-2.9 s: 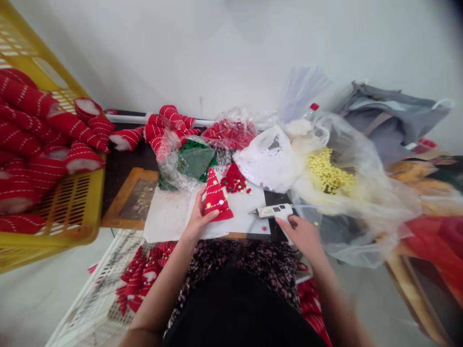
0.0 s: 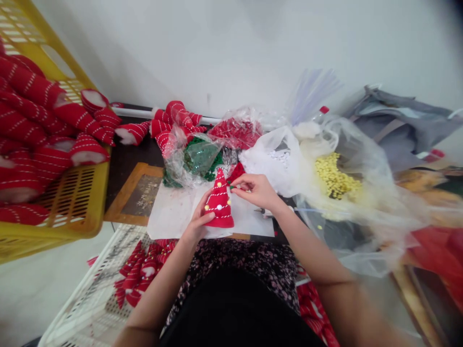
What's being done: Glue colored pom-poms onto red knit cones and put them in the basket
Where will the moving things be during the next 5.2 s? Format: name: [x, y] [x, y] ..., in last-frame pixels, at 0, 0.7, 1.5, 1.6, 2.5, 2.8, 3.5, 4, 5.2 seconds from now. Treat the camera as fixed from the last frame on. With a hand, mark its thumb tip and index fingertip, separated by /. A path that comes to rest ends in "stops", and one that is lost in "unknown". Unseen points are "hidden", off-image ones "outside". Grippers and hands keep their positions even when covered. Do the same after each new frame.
small green pom-pom: [231, 187] [238, 194] [227, 197] [225, 196] [225, 197] [225, 197] [234, 199] [233, 198] hidden
left hand: [214, 213]/[215, 188] [220, 221]/[216, 190] [219, 218]/[216, 190] [218, 217]/[215, 189] [216, 217]/[214, 191] [217, 217]/[214, 190] [226, 220]/[220, 191] [224, 218]/[219, 191] unknown
right hand: [233, 189]/[231, 188] [239, 195]/[237, 194] [237, 193]/[231, 192] [236, 193]/[233, 190] [238, 179]/[231, 181] [230, 183]/[230, 186] [232, 184]/[228, 183] [245, 177]/[235, 175] [274, 211]/[271, 208]

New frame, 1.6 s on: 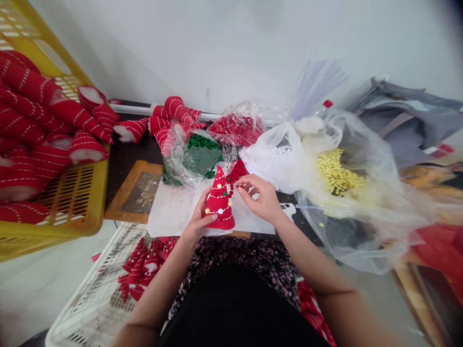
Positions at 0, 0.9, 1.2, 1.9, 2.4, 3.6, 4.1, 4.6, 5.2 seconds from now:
white hot glue gun: [287, 210] [287, 210] [287, 210] [287, 210] [287, 210] [268, 214] [284, 209] stops
right hand: [236, 190]/[233, 188] [238, 177]/[231, 178] [230, 181]/[230, 183] [232, 181]/[227, 181] [245, 174]/[234, 172] [274, 209]/[271, 206] [282, 228]/[292, 224] [302, 211]/[301, 205] [300, 216]/[295, 203]

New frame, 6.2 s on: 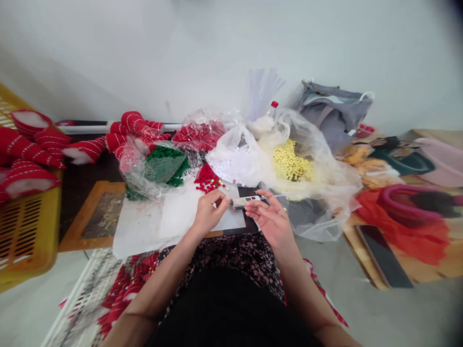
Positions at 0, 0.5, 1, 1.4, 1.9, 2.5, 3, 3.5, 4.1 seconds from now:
white hot glue gun: [247, 201] [247, 201] [247, 201] [247, 201] [247, 201] [247, 201] [247, 201] [248, 203] [307, 179]
left hand: [229, 198]/[228, 206] [243, 209]/[246, 211] [221, 195]/[224, 198] [234, 206]/[238, 201] [232, 203]/[235, 207] [237, 200]/[239, 198] [233, 202]/[231, 210] [202, 192]/[202, 192] [240, 204]/[244, 205]
right hand: [258, 207]/[258, 193] [255, 207]/[256, 194] [254, 211]/[255, 195] [252, 212]/[253, 195] [249, 215]/[252, 197] [251, 216]/[247, 202] [254, 214]/[249, 207] [255, 220]/[256, 211] [306, 205]/[309, 191]

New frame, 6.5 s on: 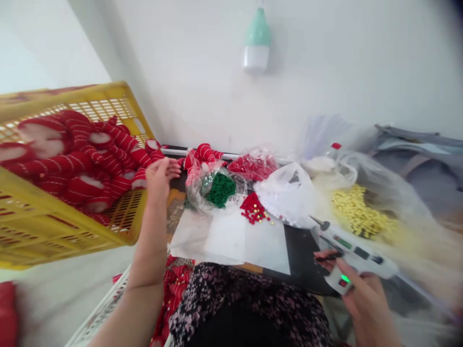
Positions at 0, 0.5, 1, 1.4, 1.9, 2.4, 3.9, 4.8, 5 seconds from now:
red knit cone with white stripes: [140, 178] [163, 185] [191, 194] [247, 211] [251, 212] [254, 215] stops
white hot glue gun: [350, 251] [339, 252] [315, 248] [320, 254] [305, 251] [291, 254] [289, 247] [294, 241] [293, 241]
right hand: [333, 257]/[330, 252] [321, 256]/[317, 254] [301, 256]/[298, 253] [305, 260]/[298, 258] [296, 255]/[288, 263] [282, 257]/[283, 272] [279, 250]/[279, 257] [287, 244]/[282, 259] [286, 245]/[283, 260]

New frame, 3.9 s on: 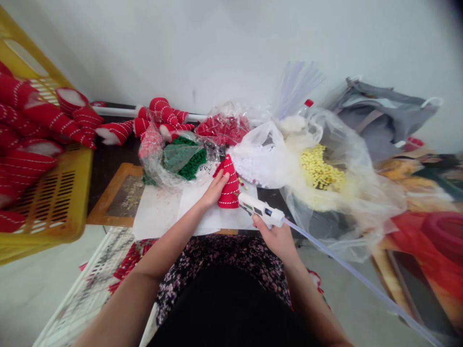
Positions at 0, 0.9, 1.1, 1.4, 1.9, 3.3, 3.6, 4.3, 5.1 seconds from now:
white hot glue gun: [262, 210] [267, 204] [266, 204] [268, 206] [253, 216] [258, 206] [271, 202] [264, 202] [262, 201]
right hand: [253, 215]/[253, 221] [260, 209]/[256, 222] [260, 209]/[256, 222] [260, 212]/[258, 216] [245, 221]/[251, 229] [248, 212]/[250, 211] [259, 208]/[256, 212] [256, 207]/[254, 222] [252, 207]/[250, 212]

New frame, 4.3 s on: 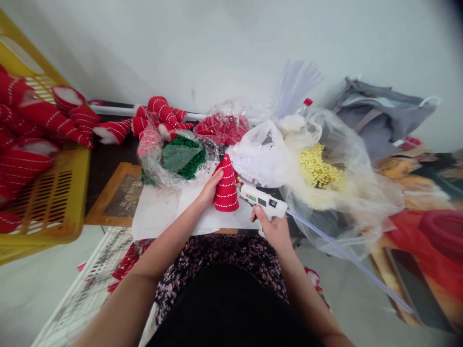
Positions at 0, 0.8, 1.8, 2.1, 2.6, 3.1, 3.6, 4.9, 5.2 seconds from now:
red knit cone with white stripes: [226, 186] [228, 190] [231, 192] [230, 191] [216, 172] [219, 176] stops
white hot glue gun: [263, 201] [261, 201] [265, 196] [263, 197] [252, 204] stops
left hand: [224, 171]/[228, 168] [229, 174]/[230, 172] [233, 179]/[233, 179] [232, 177]/[232, 177] [216, 155]/[214, 160] [219, 160]/[218, 162] [219, 161]/[219, 163] [217, 160]/[217, 163] [221, 163]/[221, 166]
right hand: [256, 207]/[254, 221] [251, 206]/[249, 211] [253, 201]/[253, 203] [253, 202]/[255, 204] [253, 211]/[263, 223] [244, 184]/[242, 184] [241, 183]/[239, 183] [239, 184]/[236, 185] [230, 178]/[226, 179]

